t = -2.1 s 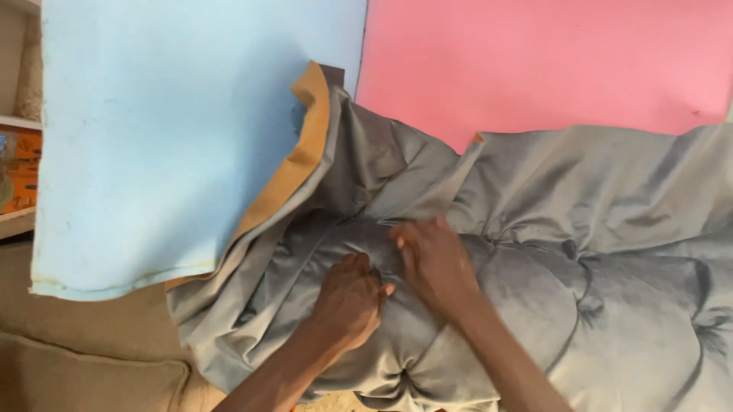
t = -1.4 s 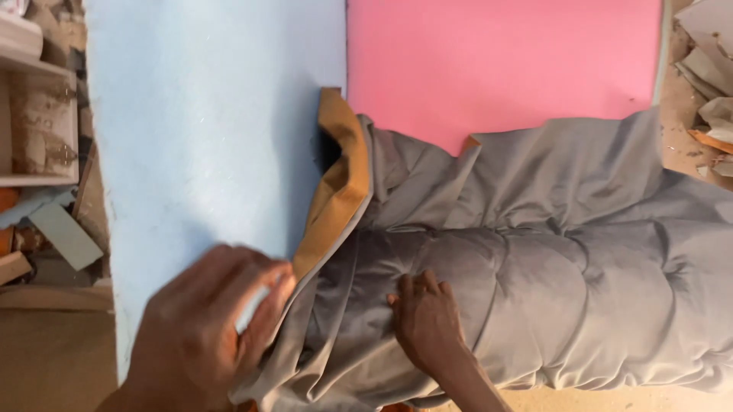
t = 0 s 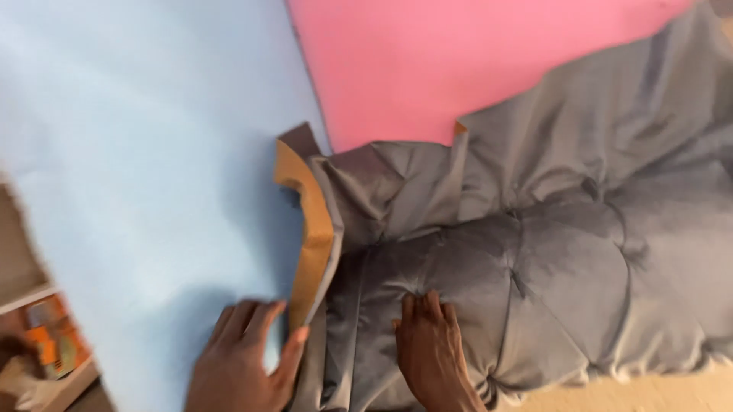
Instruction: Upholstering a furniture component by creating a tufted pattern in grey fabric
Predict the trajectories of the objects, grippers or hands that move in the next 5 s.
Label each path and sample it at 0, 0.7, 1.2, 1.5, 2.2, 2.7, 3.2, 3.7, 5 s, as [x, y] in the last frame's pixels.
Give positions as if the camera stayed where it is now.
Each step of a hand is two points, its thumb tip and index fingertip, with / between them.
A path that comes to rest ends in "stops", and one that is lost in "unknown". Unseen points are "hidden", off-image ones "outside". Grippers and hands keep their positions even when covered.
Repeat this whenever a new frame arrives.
grey velvet fabric with tan backing: [515, 246] [508, 229] [498, 214] [515, 228] [495, 213] [502, 217] [510, 229] [511, 230] [504, 219]
left hand: [305, 323]/[282, 306] [373, 278]/[361, 280] [369, 243]/[353, 241] [389, 277]/[378, 279] [381, 269]/[398, 252] [371, 244]/[373, 253] [388, 283]/[402, 274] [385, 279]/[379, 274] [389, 284]/[397, 271]
right hand: [395, 323]/[406, 318] [399, 325]/[412, 303] [401, 310]/[413, 280] [403, 312]/[415, 284] [408, 298]/[393, 270] [396, 288]/[395, 270] [401, 292]/[408, 276] [412, 294]/[412, 296] [403, 298]/[411, 290]

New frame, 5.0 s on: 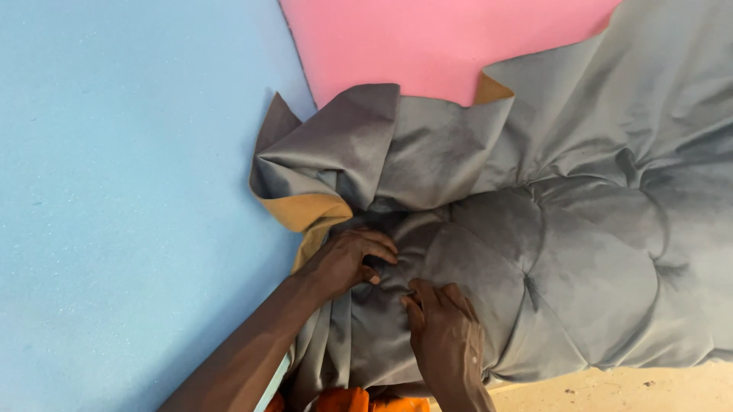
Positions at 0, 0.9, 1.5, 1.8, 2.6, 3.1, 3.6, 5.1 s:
grey velvet fabric with tan backing: [525, 217] [519, 230] [522, 224] [528, 224] [524, 213] [529, 218] [527, 222] [533, 247]
left hand: [387, 281]/[397, 263] [360, 243]/[370, 245] [373, 236]/[371, 249] [397, 244]/[384, 241] [395, 250]/[407, 242] [411, 217]/[420, 210] [374, 218]/[395, 207] [425, 294]/[389, 227]
right hand: [404, 302]/[412, 291] [407, 293]/[410, 292] [400, 325]/[412, 291] [406, 322]/[408, 299] [407, 336]/[407, 294] [407, 334]/[408, 292] [401, 336]/[407, 305] [467, 389]/[482, 360]

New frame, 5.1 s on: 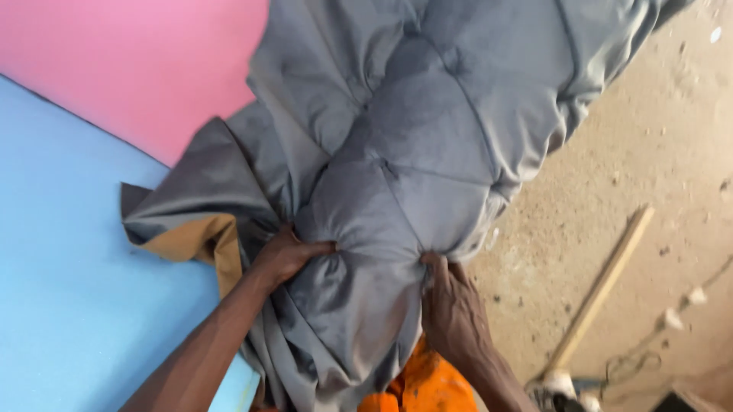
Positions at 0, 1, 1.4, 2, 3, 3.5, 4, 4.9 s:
grey velvet fabric with tan backing: [384, 143] [381, 136] [421, 136] [413, 139] [387, 158] [382, 157] [357, 183] [373, 213]
left hand: [336, 242]/[294, 220] [337, 243]/[302, 224] [385, 259]/[382, 256] [425, 274]/[418, 255] [359, 266]/[355, 252] [341, 261]/[332, 240] [390, 357]/[389, 369] [403, 355]/[419, 375]
right hand: [430, 290]/[424, 258] [430, 285]/[426, 251] [463, 291]/[464, 272] [470, 306]/[474, 315] [450, 292]/[427, 259] [442, 286]/[429, 248] [356, 304]/[335, 309] [346, 315]/[347, 301]

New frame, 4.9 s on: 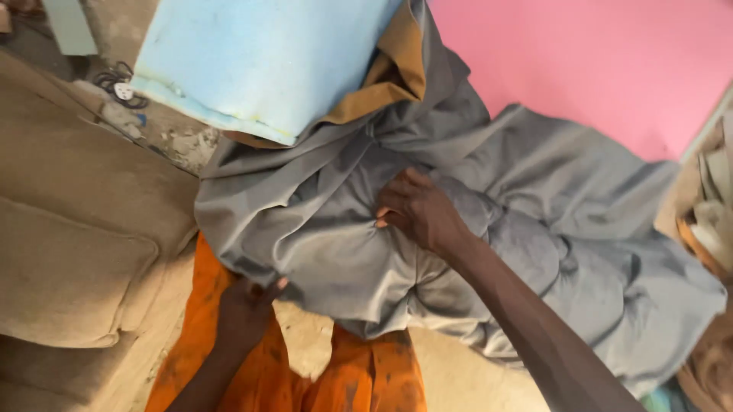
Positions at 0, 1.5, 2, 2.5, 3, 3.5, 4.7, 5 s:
grey velvet fabric with tan backing: [464, 223] [403, 233] [411, 231] [418, 224] [419, 223] [418, 217] [458, 213] [467, 211]
left hand: [285, 279]/[263, 300] [335, 273]/[326, 260] [339, 255]/[336, 258] [333, 253]/[330, 260] [336, 250]/[331, 255] [336, 252]/[331, 256] [405, 203]/[395, 207] [401, 202]/[410, 198]
right hand: [371, 217]/[381, 214] [400, 205]/[395, 199] [396, 205]/[398, 198] [417, 201]/[408, 196] [405, 201]/[400, 199] [417, 190]/[413, 185] [423, 197]/[413, 191] [424, 203]/[415, 189]

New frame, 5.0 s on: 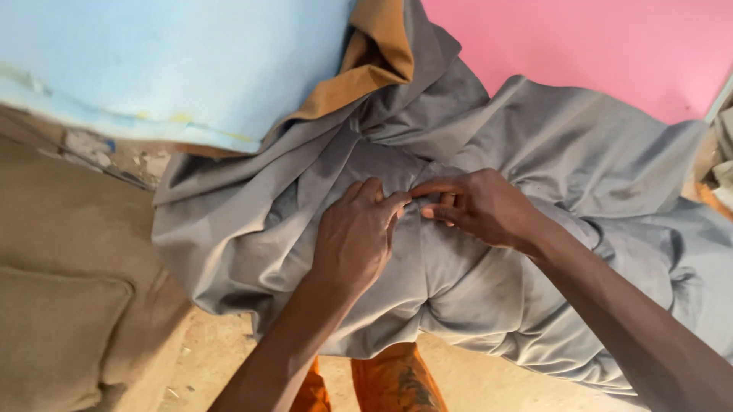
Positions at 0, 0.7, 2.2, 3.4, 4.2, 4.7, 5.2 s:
grey velvet fabric with tan backing: [475, 212] [486, 231] [412, 233] [356, 257] [306, 247] [281, 253] [394, 234]
left hand: [396, 210]/[406, 204] [391, 200]/[392, 200] [327, 289]/[319, 275] [280, 307]/[279, 299] [162, 327]/[156, 326] [161, 331]/[130, 325] [342, 308]/[321, 268]
right hand: [423, 208]/[411, 192] [429, 204]/[417, 191] [389, 208]/[390, 203] [334, 273]/[327, 266] [329, 324]/[331, 272] [293, 316]/[304, 295] [418, 241]/[399, 207]

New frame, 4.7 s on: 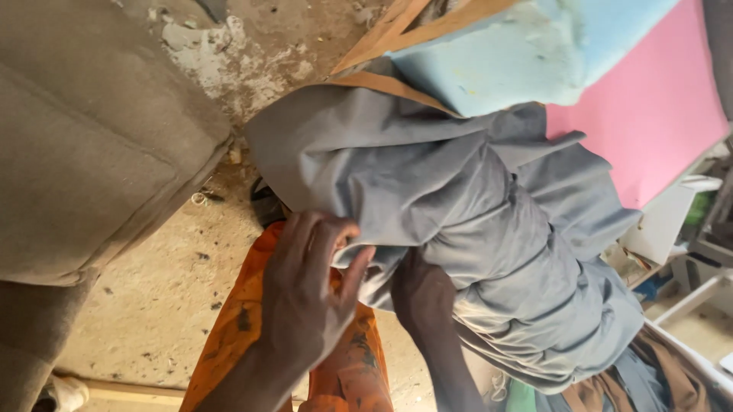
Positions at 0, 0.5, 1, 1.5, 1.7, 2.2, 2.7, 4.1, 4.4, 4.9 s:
grey velvet fabric with tan backing: [475, 217] [512, 227] [531, 239] [544, 245] [538, 236] [533, 234] [552, 240] [557, 240] [591, 239] [556, 231]
left hand: [378, 251]/[363, 238] [441, 270]/[439, 233] [454, 265]/[450, 234] [530, 227]/[522, 201] [536, 230]/[519, 204] [521, 223]/[512, 199] [477, 243]/[490, 192] [503, 207]/[483, 193] [565, 199]/[572, 192] [405, 144]/[392, 79]
right hand: [408, 266]/[418, 251] [523, 239]/[520, 208] [518, 198]/[500, 189] [529, 182]/[513, 172] [513, 168]/[494, 172] [512, 167]/[494, 164] [564, 209]/[572, 193] [473, 277]/[474, 267] [510, 277]/[510, 255] [478, 211]/[509, 184]

